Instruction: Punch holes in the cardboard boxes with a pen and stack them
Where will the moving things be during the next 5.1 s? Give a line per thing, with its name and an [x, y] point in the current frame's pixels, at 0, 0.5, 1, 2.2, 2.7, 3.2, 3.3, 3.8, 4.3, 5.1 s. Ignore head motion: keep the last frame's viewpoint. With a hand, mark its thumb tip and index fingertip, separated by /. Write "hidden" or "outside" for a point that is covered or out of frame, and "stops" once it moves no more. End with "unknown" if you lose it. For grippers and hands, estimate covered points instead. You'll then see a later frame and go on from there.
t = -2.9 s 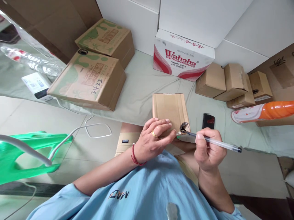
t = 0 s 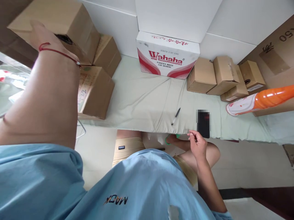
flat brown cardboard box: [201, 76] [201, 76] [201, 76] [201, 77] [201, 80] [194, 88] [192, 91] [189, 91] [151, 117] [168, 119]
right hand: [191, 134]/[189, 132] [220, 100]/[222, 100] [202, 85]/[204, 81] [207, 64]/[214, 62] [206, 65]/[213, 65] unknown

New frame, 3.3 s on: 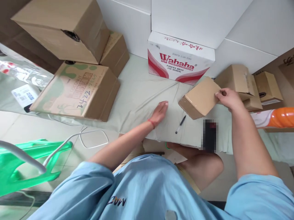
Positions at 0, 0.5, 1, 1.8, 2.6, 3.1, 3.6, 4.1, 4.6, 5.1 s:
flat brown cardboard box: [200, 98] [199, 101] [156, 126] [174, 130] [161, 138] [169, 136] [193, 150] [176, 159] [179, 140] [182, 148]
left hand: [166, 104]/[169, 104] [171, 96]/[172, 98] [132, 119]/[128, 125] [148, 138]/[145, 135] [139, 130]/[145, 130] [142, 142]/[146, 127] [166, 171]/[165, 131] [149, 137]/[152, 134] [152, 153]/[150, 133] [138, 142]/[152, 130]
right hand: [215, 95]/[218, 92] [229, 107]/[228, 104] [180, 127]/[180, 119] [201, 137]/[200, 132] [192, 167]/[199, 151] [211, 151]/[198, 143] unknown

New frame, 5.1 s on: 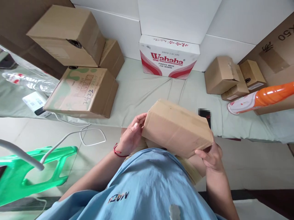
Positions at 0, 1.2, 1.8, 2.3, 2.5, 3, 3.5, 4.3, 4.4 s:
black and clear pen: [178, 111] [178, 111] [183, 122] [197, 123] [193, 122] [187, 123] [186, 121] [185, 126] [185, 125]
flat brown cardboard box: [177, 129] [153, 112] stops
left hand: [137, 123]/[149, 115] [141, 123]/[143, 124] [167, 128]/[172, 114] [169, 125]/[174, 117] [166, 127]/[174, 124] stops
right hand: [197, 148]/[202, 126] [183, 117]/[179, 115] [185, 123]/[184, 122] [198, 122]/[198, 124] [190, 123]/[192, 123] [182, 123]/[182, 125] [183, 120]/[183, 123] [180, 125]/[180, 126] [181, 125]/[181, 126]

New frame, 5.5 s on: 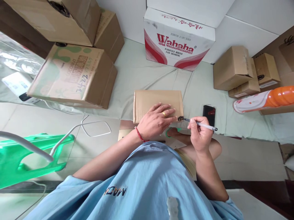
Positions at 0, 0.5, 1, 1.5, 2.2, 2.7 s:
black and clear pen: [200, 124] [197, 123] [200, 124] [201, 124] [198, 124] [207, 124]
right hand: [191, 120]/[190, 122] [190, 119]/[189, 121] [192, 119]/[191, 122] [193, 120]/[192, 123] [191, 121]/[190, 124] [200, 119]/[198, 122]

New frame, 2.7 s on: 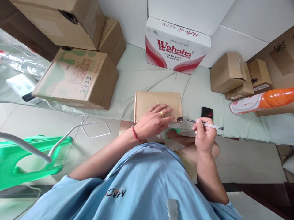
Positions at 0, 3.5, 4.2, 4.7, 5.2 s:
black and clear pen: [205, 124] [186, 115] [186, 115] hidden hidden
flat brown cardboard box: [158, 108] [39, 54] stops
taped brown cardboard box: [228, 72] hidden [223, 87] [167, 120] [168, 115]
left hand: [167, 122]/[173, 118] [136, 116]/[138, 111] [137, 115]/[137, 111] [145, 125]/[147, 102] [146, 125]/[148, 106]

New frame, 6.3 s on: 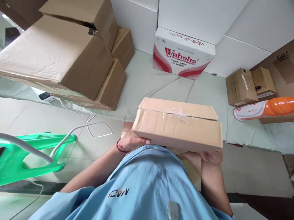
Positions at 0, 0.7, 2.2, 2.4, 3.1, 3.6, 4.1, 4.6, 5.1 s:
taped brown cardboard box: [178, 124] [166, 127] [178, 117] [174, 116] [174, 120] [177, 120] [164, 111] [164, 109] [164, 108]
left hand: [148, 140]/[151, 119] [142, 128]/[149, 121] [157, 137]/[168, 124] [142, 121]/[153, 111] [143, 132]/[154, 110] [164, 154]/[173, 122] [161, 140]/[175, 125] [162, 133]/[174, 128] [163, 129]/[169, 128]
right hand: [204, 144]/[205, 131] [194, 139]/[195, 120] [199, 130]/[199, 123] [202, 133]/[200, 125] [200, 130]/[195, 129] [201, 131]/[199, 133] [180, 119]/[180, 116] [189, 117]/[192, 121] [203, 132]/[205, 130]

